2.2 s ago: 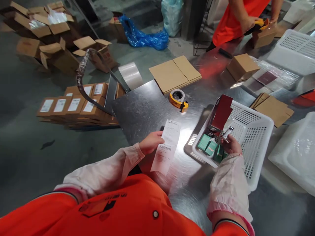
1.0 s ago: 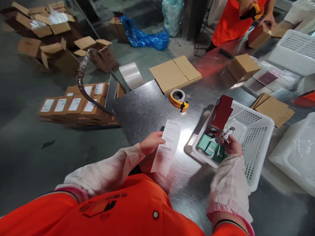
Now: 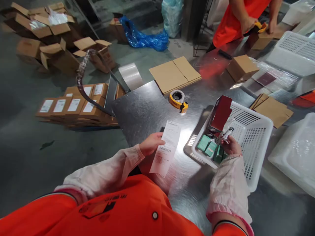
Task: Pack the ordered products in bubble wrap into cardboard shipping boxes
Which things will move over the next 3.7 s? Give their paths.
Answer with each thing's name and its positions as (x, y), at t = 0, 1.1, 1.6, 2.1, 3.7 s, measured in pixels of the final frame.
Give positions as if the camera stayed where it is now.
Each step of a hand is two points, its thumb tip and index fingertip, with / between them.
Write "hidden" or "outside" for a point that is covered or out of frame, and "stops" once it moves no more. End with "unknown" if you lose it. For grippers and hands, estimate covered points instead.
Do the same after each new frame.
white printed order slip: (165, 149) (165, 149) (166, 149) (166, 149) (128, 114)
small clear bottle with black cap: (228, 133) (228, 134) (227, 135) (224, 135) (202, 146)
left hand: (167, 145)/(171, 138) (166, 146)/(170, 140) (165, 147)/(170, 140) (166, 147)/(170, 141) (131, 110)/(141, 101)
right hand: (227, 135)/(226, 134) (228, 136)/(226, 134) (227, 135)/(226, 135) (224, 136)/(224, 135) (161, 155)/(167, 151)

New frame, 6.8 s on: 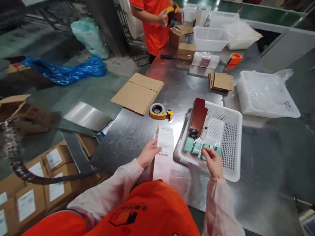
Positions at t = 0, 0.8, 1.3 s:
white printed order slip: (164, 154) (157, 149) (156, 153)
small clear bottle with black cap: (204, 133) (206, 132) (211, 139)
left hand: (165, 150)/(165, 139) (158, 144)/(159, 136) (157, 147)/(158, 138)
right hand: (203, 149)/(203, 149) (202, 132)/(203, 134) (204, 142)/(206, 141)

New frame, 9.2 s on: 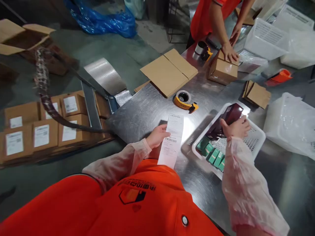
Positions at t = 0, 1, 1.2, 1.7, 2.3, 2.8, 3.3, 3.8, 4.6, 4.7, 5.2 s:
white printed order slip: (171, 141) (177, 133) (179, 138) (172, 135) (170, 132) stops
left hand: (173, 136)/(175, 128) (177, 118)/(175, 117) (180, 123)/(180, 124) (177, 124)/(176, 123) (164, 143)/(167, 143) (157, 159)/(160, 160) stops

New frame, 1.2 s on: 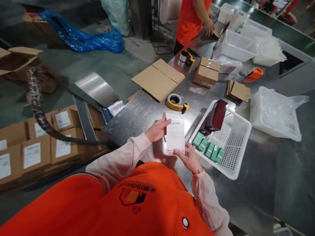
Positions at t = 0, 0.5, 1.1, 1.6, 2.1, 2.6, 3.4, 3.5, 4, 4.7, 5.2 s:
white printed order slip: (175, 136) (169, 135) (166, 133) stops
left hand: (173, 120)/(174, 121) (172, 124)/(170, 123) (162, 144)/(165, 143) (157, 160)/(160, 161) stops
right hand: (174, 149)/(174, 150) (173, 149)/(174, 149) (169, 158)/(171, 150) (169, 158)/(170, 154) (169, 158)/(170, 155) (201, 133)/(204, 131) (215, 130)/(214, 123) (216, 130)/(214, 123) (219, 129)/(222, 124) (193, 139)/(199, 139) (195, 139)/(198, 141)

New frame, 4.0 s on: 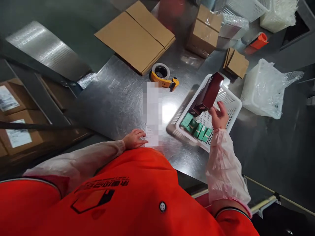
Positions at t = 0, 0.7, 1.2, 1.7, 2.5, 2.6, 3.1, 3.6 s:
right hand: (211, 109)/(215, 103) (183, 119)/(189, 119) (185, 120)/(188, 122) (190, 123)/(192, 123) (191, 129)/(194, 121) stops

